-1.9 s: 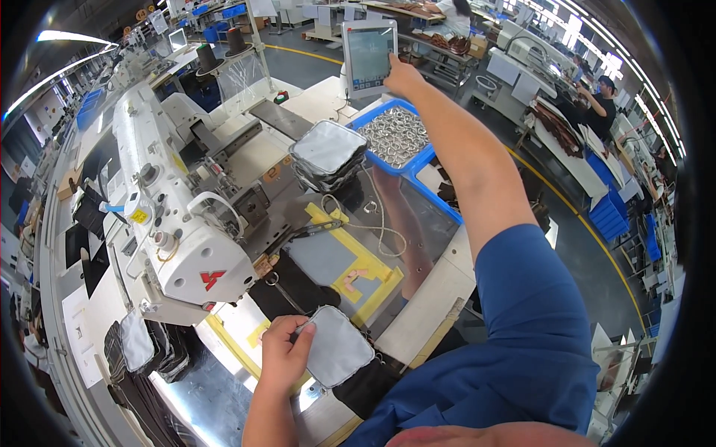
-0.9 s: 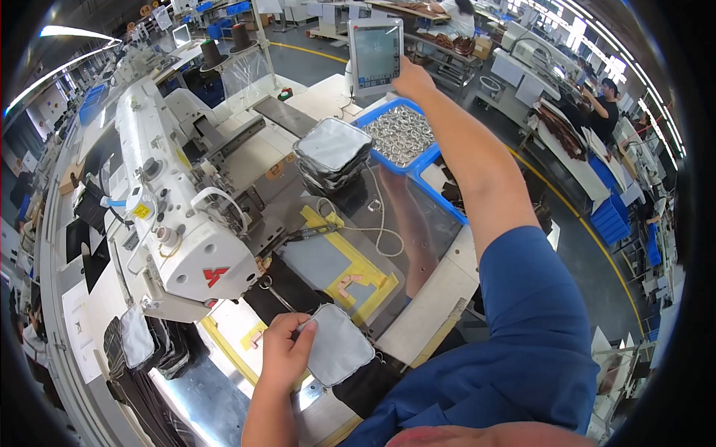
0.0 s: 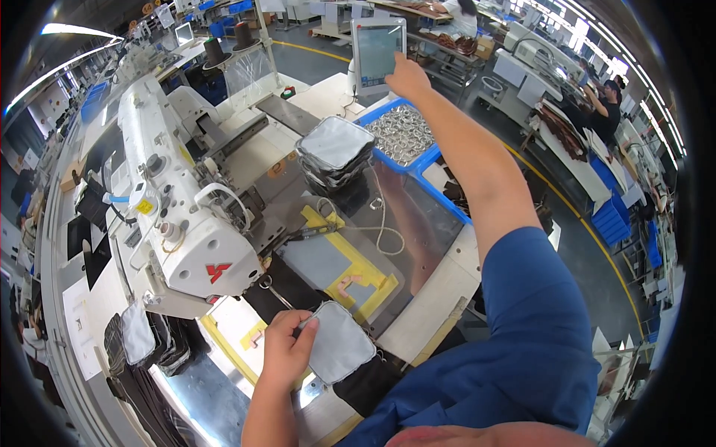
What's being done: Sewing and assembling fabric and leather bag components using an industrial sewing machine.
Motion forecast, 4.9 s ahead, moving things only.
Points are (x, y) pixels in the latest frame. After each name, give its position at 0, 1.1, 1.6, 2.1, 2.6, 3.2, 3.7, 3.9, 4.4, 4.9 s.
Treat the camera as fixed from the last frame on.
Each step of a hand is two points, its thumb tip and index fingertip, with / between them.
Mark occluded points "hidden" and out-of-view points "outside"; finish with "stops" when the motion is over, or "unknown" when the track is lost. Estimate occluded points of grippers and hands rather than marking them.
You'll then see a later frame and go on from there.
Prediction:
grey-lined fabric pocket piece: (339, 343) (309, 338) (310, 334) (289, 307) (283, 303) (280, 300) (279, 302) (277, 302) (285, 298) (291, 294)
left hand: (315, 323)/(311, 318) (280, 320)/(274, 318) (272, 316)/(267, 317) (252, 292)/(240, 285) (250, 284)/(238, 277) (248, 279)/(237, 276) (249, 283)/(236, 277) (248, 286)/(237, 275) (249, 287)/(237, 274) (256, 288)/(242, 278)
right hand: (389, 78)/(395, 55) (298, 308)/(295, 302) (290, 297)/(294, 290) (270, 268)/(280, 260) (268, 269)/(276, 258) (268, 259)/(275, 255) (276, 262)/(280, 261) (274, 264)/(278, 260) (273, 265)/(284, 256) (279, 261)/(288, 253)

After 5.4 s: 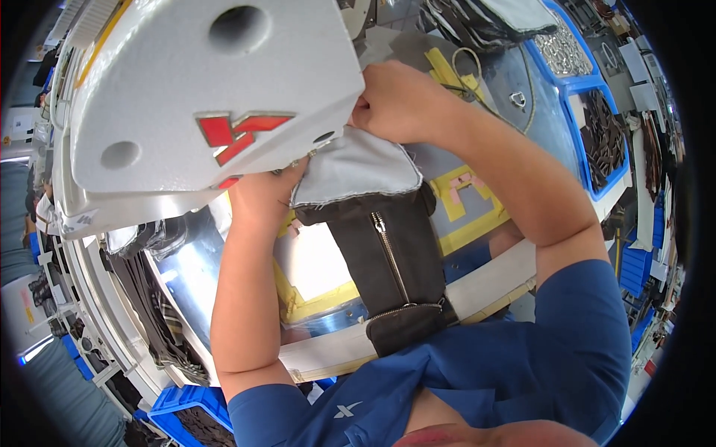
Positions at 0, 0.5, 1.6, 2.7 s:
left hand: (309, 150)/(290, 128) (311, 151)/(291, 133) (287, 200)/(279, 172) (336, 217)/(355, 171)

